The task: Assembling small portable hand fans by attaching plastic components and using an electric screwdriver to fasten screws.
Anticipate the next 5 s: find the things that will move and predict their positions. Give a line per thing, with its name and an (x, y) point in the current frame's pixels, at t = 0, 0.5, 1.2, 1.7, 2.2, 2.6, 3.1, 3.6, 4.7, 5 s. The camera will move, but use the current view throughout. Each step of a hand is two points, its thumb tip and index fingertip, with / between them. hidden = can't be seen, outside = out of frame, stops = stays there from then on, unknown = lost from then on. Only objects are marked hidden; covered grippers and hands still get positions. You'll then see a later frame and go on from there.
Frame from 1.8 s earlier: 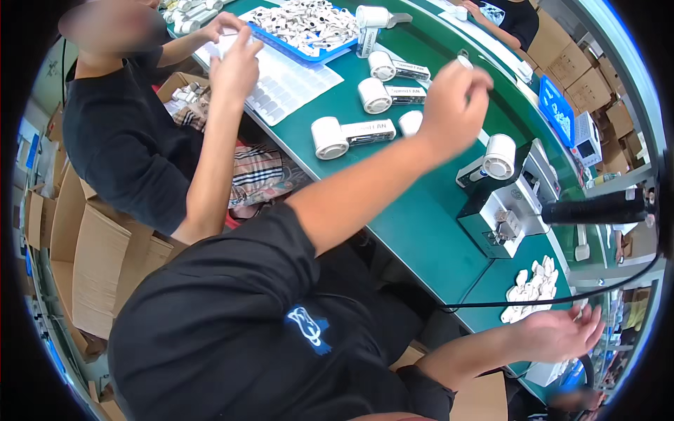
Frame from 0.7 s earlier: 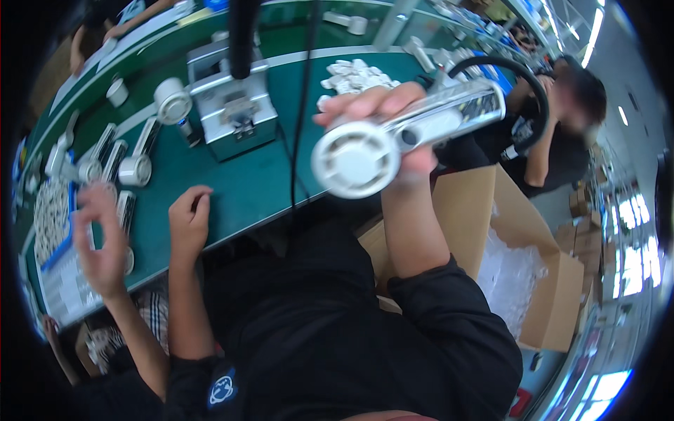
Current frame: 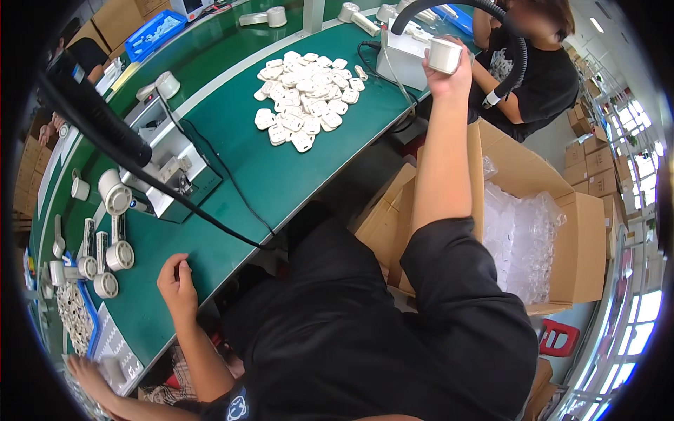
black electric screwdriver: (97, 118) (97, 118) (97, 118) (97, 118) (97, 118) (97, 118) (97, 118) (97, 118) (109, 164) (100, 194)
white handheld fan: (444, 56) (466, 52) (470, 33) hidden hidden hidden hidden hidden hidden hidden
white handheld fan: (158, 88) (158, 88) (158, 88) (158, 88) (140, 110) (46, 160) (197, 217) (200, 212) (192, 215) (195, 210)
white plastic end cap: hidden hidden hidden (272, 119) (286, 100) (272, 100) (181, 198) (177, 230) (173, 227) (173, 225)
left hand: (182, 263)/(185, 259) (184, 269)/(185, 264) (182, 269)/(185, 264) (114, 120)/(111, 101) (128, 125)/(122, 118) (29, 161)/(28, 163) (203, 227)/(171, 207) (184, 240)/(172, 208) (185, 234)/(163, 211) (188, 233)/(164, 209)
right hand: (465, 48)/(448, 41) (461, 39)/(462, 45) (481, 40)/(479, 33) (283, 128)/(271, 110) (281, 104)/(283, 99) (271, 97)/(267, 87) (173, 196)/(170, 182) (156, 157)/(167, 145) (50, 113)/(54, 116) (55, 143)/(55, 162)

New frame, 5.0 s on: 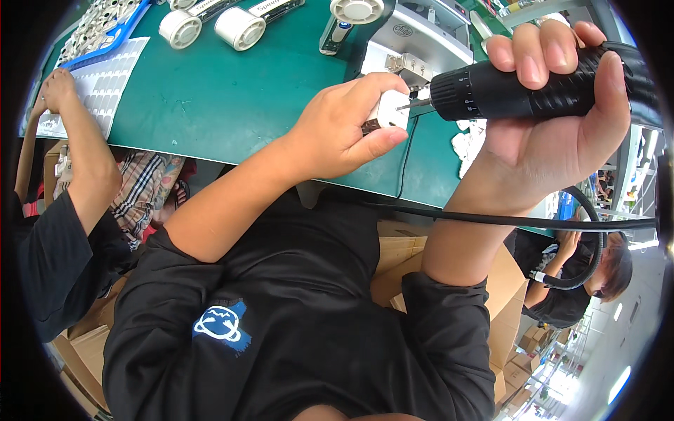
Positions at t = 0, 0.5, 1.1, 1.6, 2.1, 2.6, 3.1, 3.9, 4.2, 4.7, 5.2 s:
black electric screwdriver: (537, 86) (519, 50) (564, 93) (548, 79) (546, 85) (521, 67) (561, 82) (558, 80) (564, 67) (540, 25) (540, 25)
white handheld fan: (385, 112) (354, 99) (380, 110) (396, 117) (393, 118) (392, 120) (389, 120) (149, 72) (137, 67) stops
white handheld fan: hidden hidden hidden hidden hidden hidden hidden (481, 9) (481, 9) (465, 28) (481, 40)
white plastic end cap: (393, 109) (359, 96) (387, 107) (403, 114) (399, 115) (397, 115) (397, 117) hidden hidden hidden hidden
left hand: (404, 138)/(400, 89) (373, 123)/(370, 81) (399, 136)/(391, 88) (411, 146)/(401, 93) (411, 149)/(400, 93) (408, 148)/(398, 94) (402, 147)/(398, 98) (167, 14)/(154, 30) outside/(213, 9) (296, 98)/(291, 103) (296, 89)/(294, 93)
right hand: (619, 81)/(588, 36) (514, 5)/(512, 4) (613, 91)/(590, 38) (620, 90)/(593, 35) (628, 107)/(598, 43) (623, 98)/(590, 37) (597, 84)/(568, 22) (534, 70)/(535, 36) (568, 116)/(525, 46) (462, 17)/(485, 19) (492, 58)/(494, 51)

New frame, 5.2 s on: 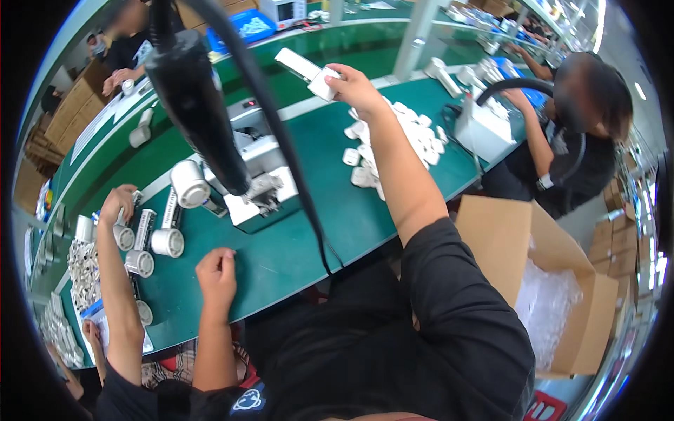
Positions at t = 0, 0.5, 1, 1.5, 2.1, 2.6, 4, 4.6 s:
black electric screwdriver: (200, 111) (200, 111) (200, 111) (200, 111) (200, 111) (252, 135) (251, 133) (256, 134)
white handheld fan: (309, 74) (306, 224) (262, 238) (276, 242) (245, 235) (232, 232) (239, 234) (239, 233)
white plastic end cap: hidden hidden (367, 146) (269, 226) (235, 241) (222, 240) (229, 242) (228, 240)
left hand: (227, 253)/(229, 254) (295, 253)/(268, 216) (274, 243)/(249, 210) (293, 253)/(276, 218) (240, 249)/(237, 222) (227, 252)/(226, 220) (234, 258)/(232, 220) (235, 256)/(232, 218)
right hand: (324, 80)/(324, 69) (344, 220)/(320, 204) (382, 148)/(370, 137) (289, 220)/(273, 219) (251, 91)/(269, 50) (233, 129)/(235, 127) (236, 119)/(223, 107) (239, 127)/(235, 110)

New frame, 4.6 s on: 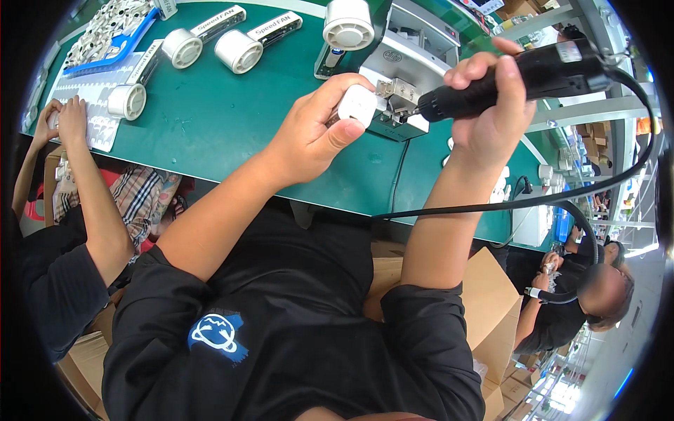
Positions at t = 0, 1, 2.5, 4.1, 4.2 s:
black electric screwdriver: (511, 80) (502, 82) (526, 88) (426, 26) (426, 26)
white handheld fan: (353, 108) (359, 112) (291, 93) (186, 112) (186, 112)
white plastic end cap: (357, 105) (362, 108) (305, 84) hidden hidden
left hand: (366, 127)/(369, 91) (371, 130)/(373, 94) (320, 115)/(307, 64) (267, 121)/(271, 116) (266, 121)/(270, 115)
right hand: (499, 58)/(498, 43) (491, 68)/(477, 46) (503, 100)/(505, 55) (412, 170)/(412, 162) (408, 171)/(409, 162)

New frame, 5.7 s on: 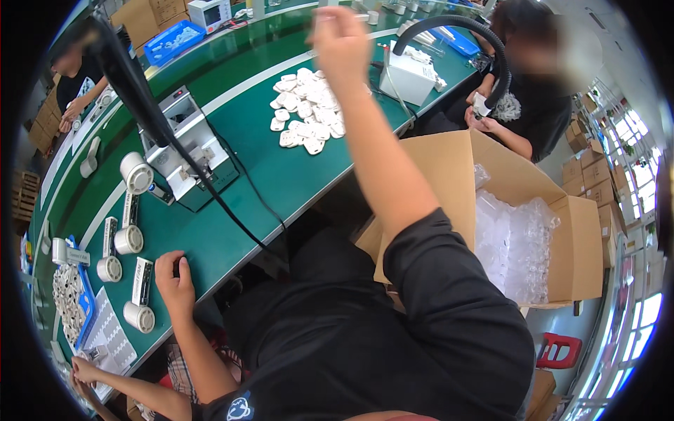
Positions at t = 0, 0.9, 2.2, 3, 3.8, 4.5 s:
white handheld fan: hidden hidden (293, 135) (314, 136) (322, 134) (326, 130)
left hand: (181, 260)/(180, 256) (183, 267)/(181, 263) (313, 145)/(291, 126) (329, 143)/(316, 127) (332, 141)/(321, 122) (339, 138)/(328, 123)
right hand: (326, 18)/(321, 16) (446, 80)/(455, 81) (305, 136)/(300, 124) (326, 130)/(328, 128) (325, 129)/(331, 124) (344, 131)/(344, 123)

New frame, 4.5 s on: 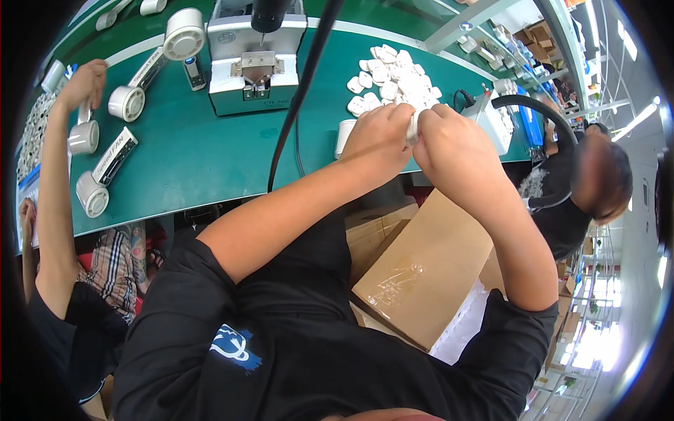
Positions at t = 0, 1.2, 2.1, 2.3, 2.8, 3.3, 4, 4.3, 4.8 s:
black electric screwdriver: (270, 15) (270, 15) (270, 15) (270, 15) (270, 15) outside (233, 8) (255, 32) (282, 37)
white handheld fan: (405, 128) (401, 130) (176, 240) (169, 233) (199, 177) (213, 142) (231, 148) stops
left hand: (406, 141)/(408, 121) (401, 144)/(405, 117) (210, 235)/(195, 223) (201, 227)/(187, 216) (224, 172)/(209, 155) (235, 155)/(210, 112) (257, 159)/(233, 114) (265, 164)/(236, 118) (268, 168)/(237, 118)
right hand: (426, 144)/(432, 138) (458, 111)/(462, 108) unknown

